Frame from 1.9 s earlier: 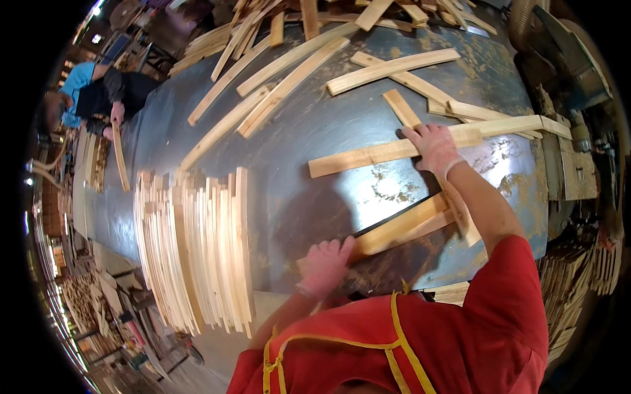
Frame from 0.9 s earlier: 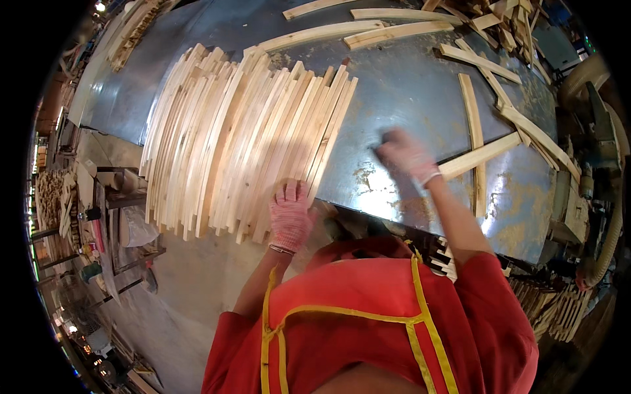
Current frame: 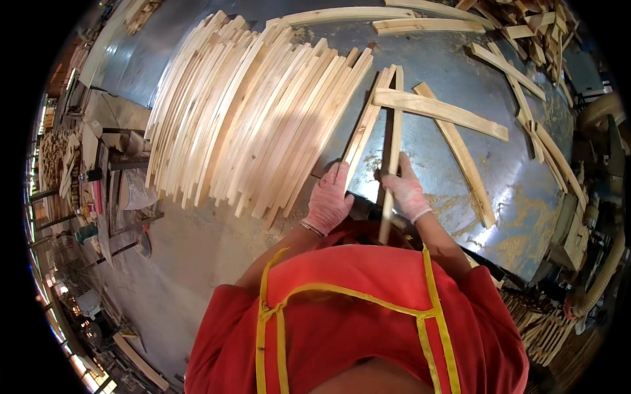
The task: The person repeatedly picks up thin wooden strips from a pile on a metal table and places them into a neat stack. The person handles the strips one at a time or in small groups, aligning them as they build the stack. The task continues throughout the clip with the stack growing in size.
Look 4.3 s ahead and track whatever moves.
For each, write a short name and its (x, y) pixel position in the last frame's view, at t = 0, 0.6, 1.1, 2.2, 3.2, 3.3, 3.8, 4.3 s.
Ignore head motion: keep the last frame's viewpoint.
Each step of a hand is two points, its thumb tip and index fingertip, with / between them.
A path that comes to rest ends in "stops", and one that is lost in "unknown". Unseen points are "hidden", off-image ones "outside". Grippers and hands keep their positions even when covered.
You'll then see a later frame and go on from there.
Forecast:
pale wooden strip: (457, 151) (457, 151) (457, 151) (363, 149) (365, 117) (376, 126) (353, 120) hidden
pale wooden strip: (367, 126) (351, 130) (314, 106) hidden hidden hidden hidden hidden
pale wooden strip: (394, 150) (364, 132) (330, 109) hidden hidden hidden hidden hidden
pale wooden strip: (441, 111) (441, 111) (408, 91) (337, 143) hidden hidden hidden hidden
pale wooden strip: hidden hidden hidden hidden (305, 96) (278, 91) hidden hidden
left hand: (348, 195)/(340, 162) (348, 200)/(323, 164) (293, 189)/(279, 159) (238, 179)/(238, 158) (290, 167)/(283, 146) (259, 162)/(250, 140) (293, 172)/(288, 146) (363, 195)/(371, 166)
right hand: (386, 175)/(401, 153) (359, 177)/(361, 150) (412, 115)/(423, 95) (362, 136)/(377, 134) (367, 125)/(366, 115) (377, 132)/(380, 122) (392, 140)/(395, 130) (548, 123)/(560, 122)

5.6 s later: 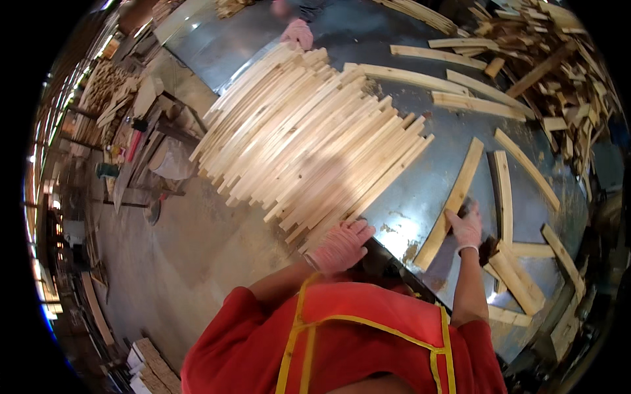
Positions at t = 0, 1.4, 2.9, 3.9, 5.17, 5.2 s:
pale wooden strip: (452, 202) (376, 188) hidden hidden hidden hidden
wide wooden strip: (517, 279) (480, 263) (418, 202) (417, 194) hidden hidden
pale wooden strip: (505, 202) (505, 202) (511, 242) (420, 197) hidden hidden
pale wooden strip: hidden hidden hidden (523, 249) (501, 200) (497, 203)
left hand: (361, 250)/(370, 231) (407, 266)/(419, 245) (381, 231)/(385, 208) (389, 245)/(390, 220) (416, 239)/(419, 224) (411, 241)/(413, 226)
right hand: (447, 213)/(471, 199) (483, 303)/(499, 271) (524, 212)/(542, 211) (401, 212)/(418, 205) (517, 223)/(524, 203) (512, 230)/(518, 207)

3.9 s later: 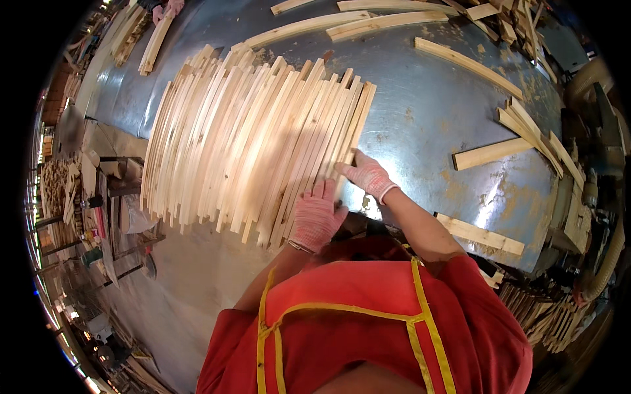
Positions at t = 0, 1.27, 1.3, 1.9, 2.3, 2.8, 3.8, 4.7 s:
pale wooden strip: hidden (386, 136) (383, 139) (332, 144) hidden hidden hidden hidden
pale wooden strip: (493, 153) (450, 109) (446, 114) (397, 166) (356, 151) hidden hidden hidden
pale wooden strip: hidden (490, 169) (490, 169) (490, 169) (490, 169) (488, 175) (511, 213) (432, 195)
bundle of wooden strips: hidden hidden hidden (511, 133) (511, 133) (511, 133) (514, 162) (426, 147)
wide wooden strip: hidden hidden hidden hidden (553, 142) (553, 142) (540, 174) (453, 126)
left hand: (340, 205)/(329, 179) (366, 187)/(364, 170) (362, 192)/(358, 174) (324, 184)/(316, 174) (270, 178)/(268, 165) (223, 176)/(215, 154) (431, 193)/(437, 167) (425, 170)/(423, 165)
right hand: (338, 167)/(357, 150) (479, 126)/(478, 102) (475, 135)/(473, 110) (383, 190)/(391, 182) (376, 194)/(384, 178) (512, 169)/(519, 171) (469, 193)/(471, 177) (444, 154)/(447, 143)

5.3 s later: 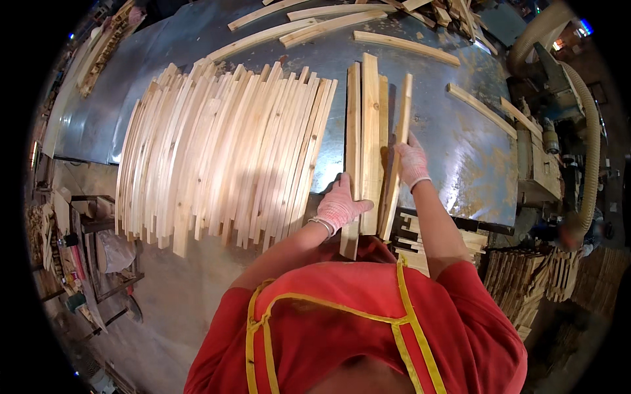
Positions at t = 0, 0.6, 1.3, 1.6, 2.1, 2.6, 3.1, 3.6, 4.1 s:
pale wooden strip: (398, 158) (379, 161) (392, 155) (360, 152) (368, 136) (346, 138) (349, 139) stops
bundle of wooden strips: (355, 158) (355, 151) (356, 147) (345, 152) (352, 137) (331, 139) (329, 147) stops
wide wooden strip: (370, 143) (343, 126) (330, 135) hidden hidden hidden hidden hidden hidden
left hand: (369, 206)/(340, 175) (353, 193)/(336, 184) (320, 202)/(313, 174) (317, 213)/(305, 188) (324, 221)/(303, 196) (284, 186)/(264, 179) (221, 192)/(205, 185) (208, 180)/(194, 171) (219, 180)/(212, 183)
right hand: (395, 143)/(399, 131) (374, 151)/(370, 148) (391, 142)/(393, 137) (344, 151)/(359, 132) (351, 147)/(359, 139) (348, 140)/(361, 127) (337, 147)/(343, 128) (341, 144)/(347, 134) (340, 146)/(347, 134)

